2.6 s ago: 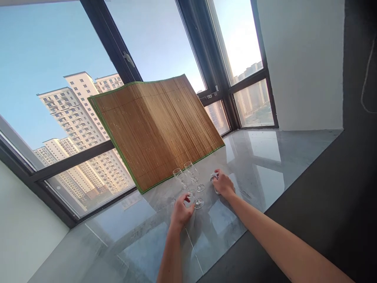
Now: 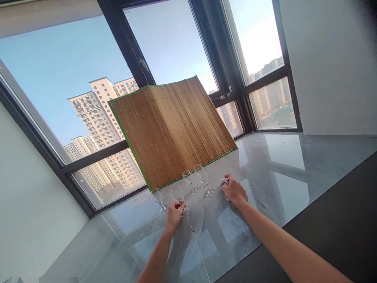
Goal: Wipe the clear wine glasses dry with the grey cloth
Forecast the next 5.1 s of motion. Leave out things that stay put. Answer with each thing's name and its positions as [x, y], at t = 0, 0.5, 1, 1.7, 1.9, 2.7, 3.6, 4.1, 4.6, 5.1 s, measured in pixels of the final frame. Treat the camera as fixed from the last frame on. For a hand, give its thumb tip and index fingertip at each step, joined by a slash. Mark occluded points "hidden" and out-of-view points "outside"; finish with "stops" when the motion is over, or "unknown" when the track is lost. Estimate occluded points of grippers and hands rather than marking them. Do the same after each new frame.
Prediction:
grey cloth: [224, 184] [220, 185] [224, 194] stops
clear wine glass: [179, 199] [160, 206] [158, 205] [158, 207] [157, 206] [157, 207] [158, 207] [159, 207] [159, 210] [159, 210]
clear wine glass: [188, 180] [188, 180] [188, 180] [187, 184] [173, 197] [166, 197] stops
clear wine glass: [199, 174] [199, 174] [199, 174] [199, 174] [199, 174] [192, 182] [172, 202] [170, 205] stops
clear wine glass: [204, 182] [204, 182] [204, 182] [204, 182] [204, 182] [204, 182] [204, 182] [204, 182] [201, 176] [192, 190]
left hand: [186, 201]/[186, 204] [169, 218]/[169, 215] [165, 219]/[167, 212] [165, 219]/[167, 214] [165, 220]/[167, 215] [165, 222]/[167, 216] [165, 221]/[167, 219] [164, 222]/[166, 220] [151, 220]/[155, 221] [141, 218]/[146, 221]
right hand: [226, 183]/[225, 177] [222, 184]/[223, 179] [213, 186]/[213, 174] [188, 198]/[187, 190] [175, 202]/[175, 193] [193, 188]/[197, 180] [176, 208]/[175, 209] [178, 209]/[177, 207] [201, 182]/[207, 172] [193, 194]/[193, 189]

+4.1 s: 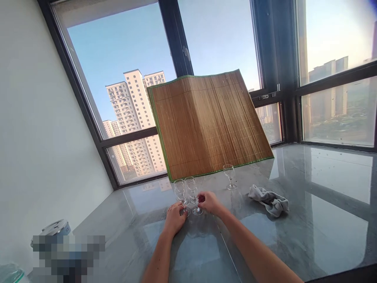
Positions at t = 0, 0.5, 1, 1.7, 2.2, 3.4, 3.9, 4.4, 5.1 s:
grey cloth: [269, 200] [269, 200] [269, 200] [269, 200] [279, 202] [231, 195] [234, 200] [235, 200] [237, 194]
clear wine glass: [229, 176] [230, 176] [220, 188] [200, 212] [199, 211] [206, 211] [221, 189] [219, 189] [212, 189]
left hand: [186, 212]/[187, 211] [173, 206]/[177, 208] [166, 201]/[170, 206] [165, 202]/[169, 208] [185, 207]/[183, 220] [211, 217]/[213, 216] [220, 199]/[221, 197] [219, 199]/[218, 200] [210, 200]/[212, 203]
right hand: [201, 204]/[199, 201] [228, 182]/[236, 174] [220, 192]/[220, 187] [208, 217]/[204, 205] [244, 191]/[251, 190] [232, 199]/[227, 191] [231, 194]/[231, 188] [238, 202]/[228, 185] [235, 199]/[230, 183]

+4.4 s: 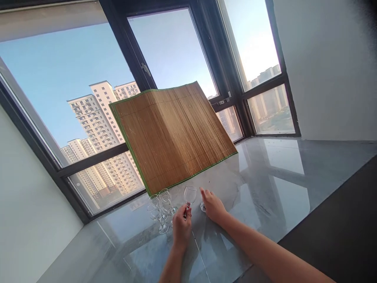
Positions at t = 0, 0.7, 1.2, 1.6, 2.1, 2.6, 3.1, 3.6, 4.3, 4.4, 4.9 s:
grey cloth: [204, 205] [203, 199] [203, 193] [204, 202] [204, 203] [204, 204] [206, 196] [199, 206] [198, 204] [199, 202] [203, 193]
clear wine glass: [190, 198] [185, 199] [195, 205] [195, 206] [196, 206] [196, 207] [198, 202] [189, 198] [188, 198] [191, 198] [196, 189]
left hand: [190, 208]/[191, 208] [184, 210]/[187, 213] [189, 215]/[192, 215] [185, 215]/[189, 213] [186, 215]/[189, 212] [186, 216]/[189, 215] [191, 214]/[193, 214] [189, 207]/[194, 215] unknown
right hand: [209, 205]/[200, 190] [206, 203]/[199, 189] [206, 196]/[201, 184] [200, 197]/[200, 187] [201, 197]/[202, 185] [200, 200]/[203, 186] [205, 189]/[209, 183] [195, 200]/[198, 191] [197, 208]/[197, 192] unknown

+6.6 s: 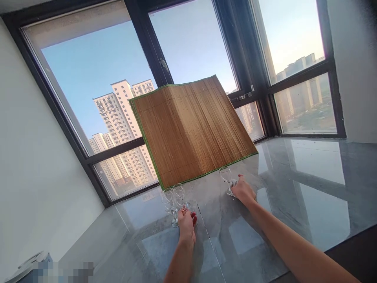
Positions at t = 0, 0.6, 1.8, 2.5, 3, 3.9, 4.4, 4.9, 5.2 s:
grey cloth: [234, 185] [235, 181] [225, 191] [226, 187] [224, 192] [222, 194] [221, 201] [208, 208] [208, 207]
clear wine glass: [227, 178] [227, 177] [220, 178] [221, 180] [218, 180] stops
right hand: [234, 186]/[240, 176] [237, 186]/[236, 176] [225, 190]/[229, 182] [231, 192]/[226, 180] [227, 192]/[225, 187] [223, 196]/[223, 197] [222, 206]/[219, 192] [211, 211]/[204, 205] [213, 209]/[203, 194]

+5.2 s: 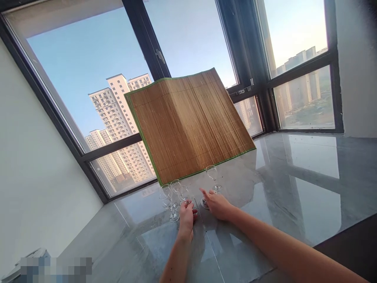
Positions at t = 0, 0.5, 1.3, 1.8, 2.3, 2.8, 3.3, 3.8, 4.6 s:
grey cloth: [206, 203] [205, 199] [209, 202] [214, 194] [201, 189] [202, 189] [206, 194] [205, 191] [208, 185]
clear wine glass: [186, 200] [186, 200] [186, 199] [186, 200] [184, 199] [190, 199] [194, 198] [194, 200] [192, 197]
left hand: [193, 202]/[191, 201] [194, 204]/[192, 201] [194, 202]/[193, 201] [194, 203]/[193, 202] [191, 202]/[189, 201] [194, 208]/[199, 201] [189, 203]/[192, 202] [190, 212]/[191, 204] [195, 203]/[192, 203]
right hand: [210, 204]/[201, 190] [206, 199]/[200, 188] [213, 202]/[200, 193] [219, 195]/[210, 189] [204, 193]/[199, 173] [207, 192]/[197, 177] [200, 198]/[198, 182] [202, 194]/[200, 180] [205, 185]/[205, 176]

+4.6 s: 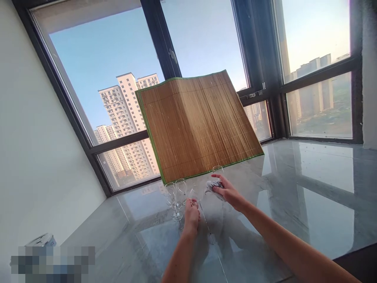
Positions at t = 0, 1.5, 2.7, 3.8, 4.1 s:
grey cloth: [214, 186] [204, 214] [205, 200] [219, 182] [247, 168]
clear wine glass: [174, 204] [172, 201] [193, 203] [200, 194] [210, 207]
clear wine glass: [198, 197] [199, 198] [207, 181] stops
left hand: [199, 203]/[197, 202] [178, 203]/[172, 201] [195, 210]/[200, 199] [199, 204]/[199, 195] [218, 205]/[211, 199]
right hand: [212, 186]/[211, 177] [211, 217]/[199, 211] [206, 202]/[199, 188] [218, 176]/[216, 169] [244, 165]/[254, 162]

